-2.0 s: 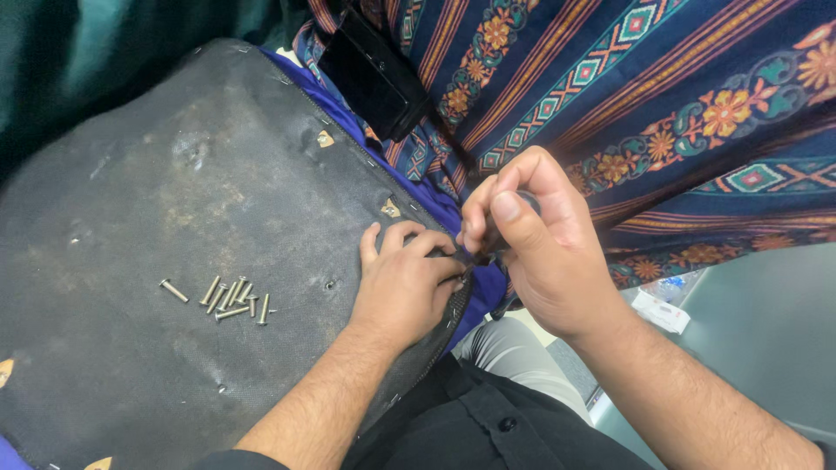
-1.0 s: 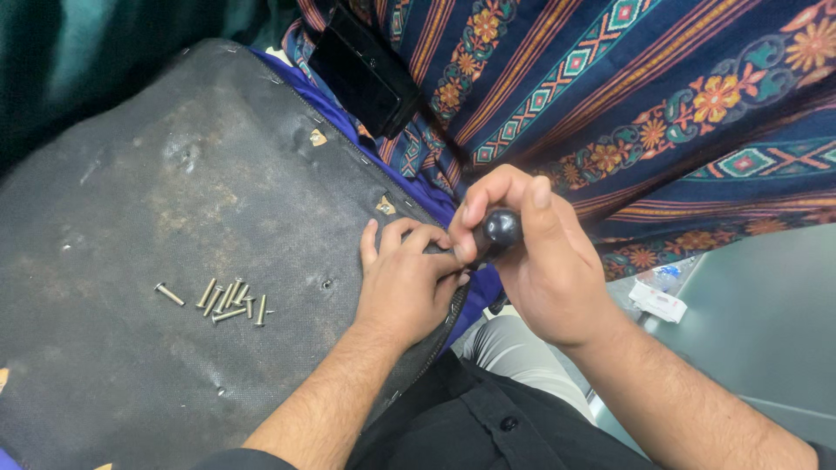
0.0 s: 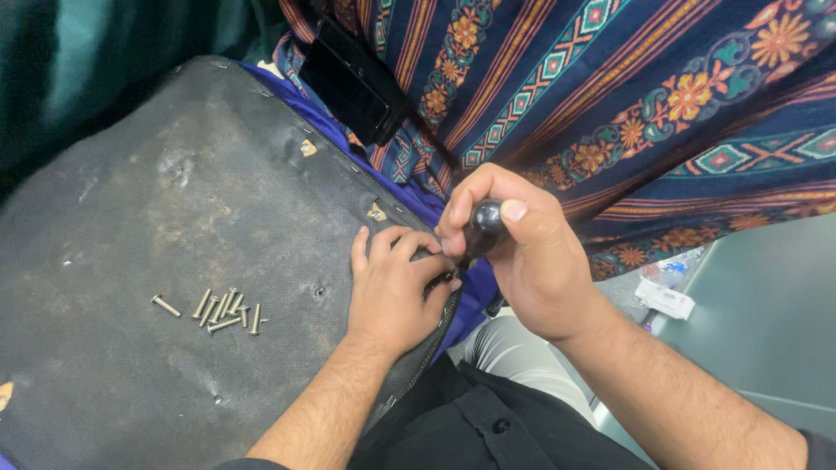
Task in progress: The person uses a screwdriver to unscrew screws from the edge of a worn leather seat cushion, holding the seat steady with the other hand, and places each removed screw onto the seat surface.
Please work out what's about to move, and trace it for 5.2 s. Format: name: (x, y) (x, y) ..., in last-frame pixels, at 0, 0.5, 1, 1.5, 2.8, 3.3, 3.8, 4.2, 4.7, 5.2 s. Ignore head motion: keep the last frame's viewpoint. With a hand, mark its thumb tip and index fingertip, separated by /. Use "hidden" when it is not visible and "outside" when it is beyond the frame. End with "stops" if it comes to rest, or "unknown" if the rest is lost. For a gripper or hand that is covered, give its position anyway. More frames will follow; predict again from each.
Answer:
black-handled screwdriver: (478, 235) (467, 233) (473, 246) (428, 277) (452, 272) (442, 249) (452, 247) (464, 239) (473, 248) (458, 235)
left hand: (452, 288)/(449, 272) (455, 285)/(445, 257) (452, 287)/(436, 240) (429, 281)/(399, 219) (413, 299)/(395, 236) stops
right hand: (516, 199)/(462, 221) (467, 183)/(450, 202) (487, 188)/(458, 238) (424, 226)/(398, 269) (439, 252)/(446, 253) (460, 205)/(421, 234) (468, 210)/(450, 211) (501, 190)/(460, 210) (482, 211)/(478, 220) (482, 186)/(452, 199)

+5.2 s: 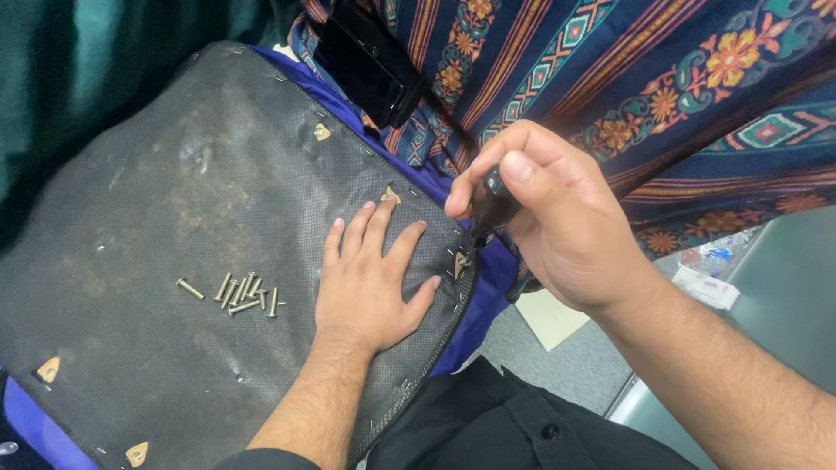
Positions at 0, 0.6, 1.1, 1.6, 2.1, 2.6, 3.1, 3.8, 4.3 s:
black-handled screwdriver: (487, 211) (504, 220) (484, 213) (490, 221) (477, 243) (475, 226) (473, 224) (481, 218) (493, 222)
right hand: (513, 157)/(480, 173) (534, 171)/(507, 193) (509, 169)/(473, 161) (518, 146)/(474, 193) (480, 198)/(462, 213) (506, 161)/(456, 197) (502, 166)/(456, 182) (494, 170)/(461, 191) (511, 162)/(481, 194)

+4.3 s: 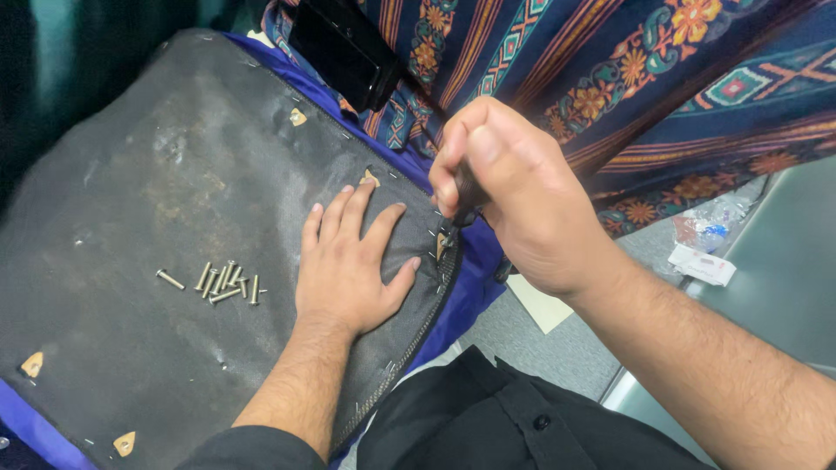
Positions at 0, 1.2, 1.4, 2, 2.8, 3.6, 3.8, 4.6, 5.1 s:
black-handled screwdriver: (466, 196) (470, 185) (463, 189) (445, 209) (466, 189) (458, 164) (451, 188) (444, 173) (437, 161)
left hand: (414, 265)/(398, 205) (402, 253)/(385, 194) (404, 254)/(386, 195) (405, 256)/(388, 197) (406, 252)/(390, 194) (408, 248)/(396, 192) (418, 245)/(404, 195) (460, 232)/(451, 221) (457, 234)/(456, 223)
right hand: (480, 132)/(455, 169) (496, 107)/(467, 149) (452, 125)/(452, 148) (433, 176)/(401, 173) (489, 135)/(451, 160) (421, 158)/(431, 160) (448, 136)/(415, 158) (443, 101)/(439, 119) (452, 90)/(408, 124)

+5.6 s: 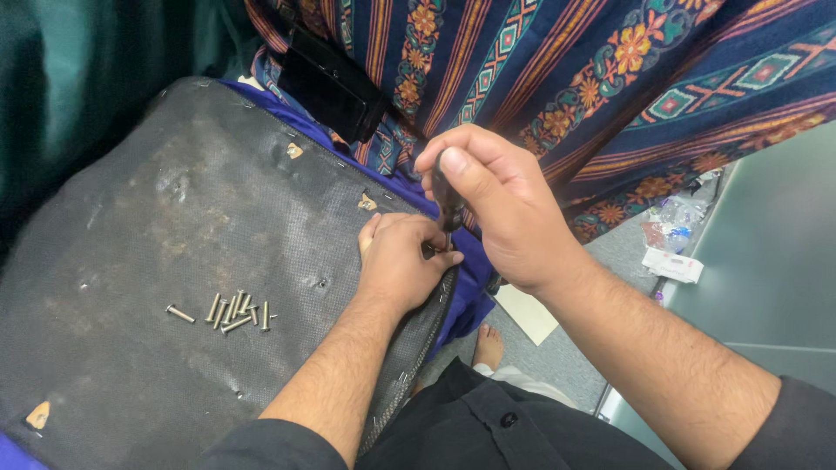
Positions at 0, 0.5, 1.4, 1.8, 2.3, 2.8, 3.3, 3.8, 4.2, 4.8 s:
black-handled screwdriver: (448, 202) (464, 197) (468, 201) (461, 209) (474, 201) (468, 201) (468, 197) (464, 202) (476, 202) (468, 202)
left hand: (456, 260)/(443, 252) (456, 262)/(450, 254) (459, 264)/(455, 258) (461, 265)/(447, 254) (464, 266)/(459, 259) (457, 267)/(455, 251) (460, 263)/(452, 254) (463, 263)/(452, 246) (466, 265)/(451, 256) (464, 266)/(460, 256)
right hand: (449, 154)/(425, 168) (488, 132)/(443, 159) (493, 142)/(450, 173) (460, 169)/(445, 180) (495, 139)/(451, 181) (473, 160)/(456, 160) (496, 134)/(455, 164) (476, 166)/(454, 163) (527, 139)/(469, 160) (491, 156)/(459, 160)

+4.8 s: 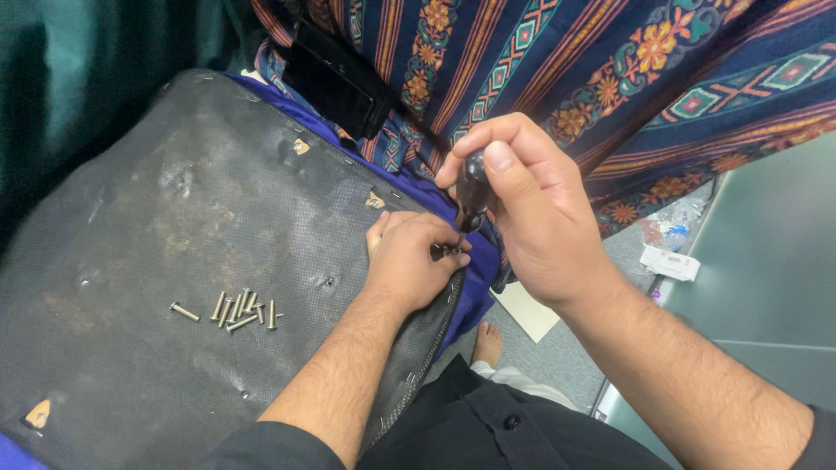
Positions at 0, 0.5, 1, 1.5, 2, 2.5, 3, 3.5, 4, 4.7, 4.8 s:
black-handled screwdriver: (470, 198) (475, 201) (473, 203) (473, 199) (471, 192) (479, 187) (488, 192) (415, 260) (415, 279) stops
long silver screw: (457, 252) (459, 254) (460, 256) (460, 256) (461, 256) (452, 248) (382, 266) (310, 285) (233, 304) (228, 295) (228, 297)
left hand: (464, 262)/(460, 253) (471, 260)/(451, 251) (463, 265)/(460, 254) (466, 260)/(452, 252) (458, 265)/(457, 254) (455, 253)/(449, 245) (403, 221)/(406, 213) (273, 269)/(270, 261) (242, 300)/(237, 291) (239, 293)/(230, 286) (239, 294)/(231, 283)
right hand: (495, 151)/(461, 155) (457, 184)/(464, 173) (499, 157)/(456, 177) (460, 189)/(462, 164) (501, 154)/(462, 139) (481, 181)/(461, 164) (472, 180)/(481, 161) (431, 222)/(440, 199) (423, 239)/(429, 233) (423, 232)/(424, 232) (423, 232)/(425, 231)

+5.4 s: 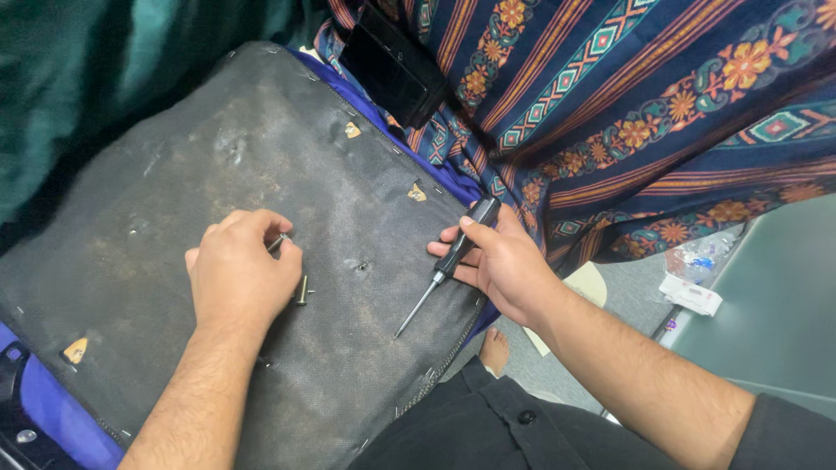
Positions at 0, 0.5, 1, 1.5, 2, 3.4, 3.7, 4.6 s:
black-handled screwdriver: (451, 261) (470, 255) (471, 256) (498, 187) (489, 151) (430, 118) (402, 101) (423, 119)
left hand: (287, 248)/(286, 234) (359, 227)/(361, 209) (417, 223)/(423, 174) (414, 226)/(421, 188) (411, 221)/(421, 187) (417, 195)/(411, 190) (417, 194)/(410, 190) (412, 187)/(409, 176)
right hand: (467, 219)/(469, 219) (501, 210)/(497, 210) (494, 209)/(491, 206) (529, 148)/(537, 142) (486, 147)/(515, 107) (413, 90)/(434, 65) (368, 97)/(386, 61) (397, 109)/(403, 93)

